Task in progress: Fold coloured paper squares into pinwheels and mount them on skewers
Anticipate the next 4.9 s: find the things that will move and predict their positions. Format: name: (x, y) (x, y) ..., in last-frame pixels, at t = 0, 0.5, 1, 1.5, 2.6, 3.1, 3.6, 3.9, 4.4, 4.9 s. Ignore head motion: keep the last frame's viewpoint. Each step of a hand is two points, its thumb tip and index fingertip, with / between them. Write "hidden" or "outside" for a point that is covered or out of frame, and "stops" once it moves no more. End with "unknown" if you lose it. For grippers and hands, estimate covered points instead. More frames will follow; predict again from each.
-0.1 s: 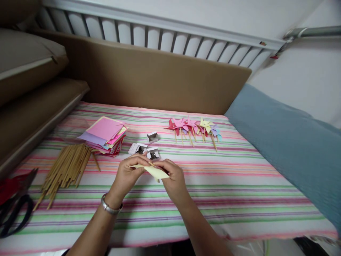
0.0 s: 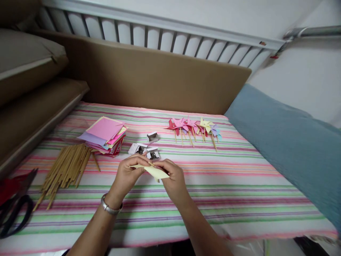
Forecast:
yellow paper pinwheel: (153, 171) (154, 172) (155, 172) (146, 167) (146, 171) (159, 176) (157, 173) stops
wooden skewer: (152, 164) (152, 164) (153, 163) (174, 159) (160, 165) (154, 165) stops
left hand: (150, 167)/(151, 167) (151, 167)/(152, 168) (151, 167)/(152, 168) (144, 166)/(142, 166) (146, 170)/(145, 170) (154, 171)/(156, 170) (152, 169)/(153, 168) stops
right hand: (157, 168)/(151, 166) (157, 166)/(152, 167) (156, 165)/(152, 164) (176, 154)/(177, 152) (166, 164)/(164, 166) (156, 169)/(155, 167) (156, 167)/(155, 167) (156, 167)/(156, 167) (158, 170)/(154, 167) (156, 170)/(154, 167)

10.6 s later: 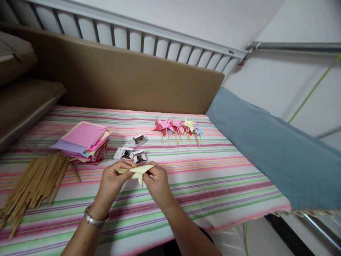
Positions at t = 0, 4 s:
yellow paper pinwheel: (139, 171) (185, 125)
right hand: (144, 171)/(136, 172) (103, 162)/(98, 160)

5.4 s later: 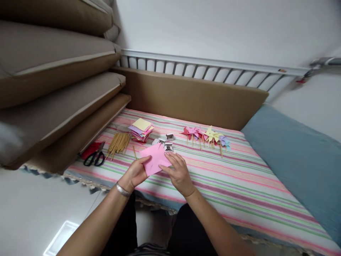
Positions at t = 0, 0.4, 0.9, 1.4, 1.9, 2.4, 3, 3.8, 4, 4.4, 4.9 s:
pink paper square: (155, 159) (158, 144) (161, 137) (161, 138) (162, 138) (163, 139) (167, 142) (170, 147) (168, 145) (159, 140) (165, 142)
left hand: (152, 156)/(159, 152) (155, 144)/(159, 141) (159, 137)/(163, 136) (158, 139)/(163, 138) (160, 140)/(164, 139) (164, 142)/(163, 143) (169, 145)/(168, 142) (170, 148)/(169, 147) (167, 145)/(167, 146) (159, 141)/(157, 140) (165, 145)/(164, 146)
right hand: (170, 167)/(159, 165) (167, 154)/(163, 150) (164, 149)/(160, 146) (162, 149)/(160, 146) (163, 149)/(161, 148) (166, 147)/(165, 147) (169, 147)/(168, 147) (170, 147)/(173, 141) (169, 146)/(174, 140) (166, 149)/(162, 146) (166, 149)/(165, 149)

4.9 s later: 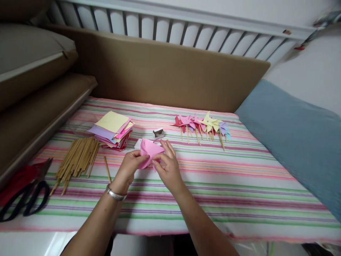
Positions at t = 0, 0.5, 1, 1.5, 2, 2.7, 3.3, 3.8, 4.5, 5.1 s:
left hand: (151, 156)/(149, 156) (155, 158)/(153, 158) (153, 159)/(152, 156) (156, 157)/(155, 154) (156, 155)/(154, 153) (158, 157)/(156, 154) (151, 153)/(149, 153) (149, 148)/(152, 147) (150, 152)/(149, 149) (155, 153)/(154, 153)
right hand: (154, 161)/(152, 161) (156, 160)/(154, 162) (161, 157)/(161, 150) (159, 156)/(159, 151) (157, 158)/(153, 157) (157, 158)/(157, 155) (154, 161)/(152, 162) (158, 159)/(154, 158) (151, 162)/(148, 162) (157, 156)/(157, 157)

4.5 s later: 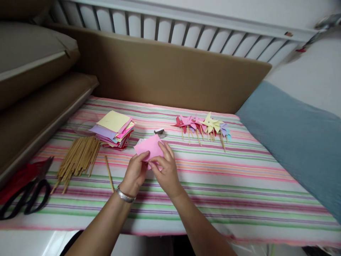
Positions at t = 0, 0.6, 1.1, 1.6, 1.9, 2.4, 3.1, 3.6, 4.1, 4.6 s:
pink paper square: (150, 150) (155, 152) (156, 154) (160, 156) (151, 152) (147, 152) (154, 157) (155, 160) (161, 167) (160, 155)
left hand: (152, 152)/(150, 149) (156, 153)/(155, 153) (158, 155)/(155, 152) (162, 158)/(160, 154) (153, 153)/(151, 151) (148, 153)/(147, 152) (158, 160)/(157, 158) (156, 164)/(155, 164) (160, 169)/(158, 167) (163, 157)/(162, 154)
right hand: (152, 162)/(149, 162) (158, 156)/(158, 157) (161, 155)/(164, 142) (161, 155)/(163, 146) (163, 153)/(166, 143) (159, 163)/(154, 163) (158, 162)/(158, 163) (160, 162)/(163, 145) (160, 167)/(160, 145) (163, 153)/(171, 142)

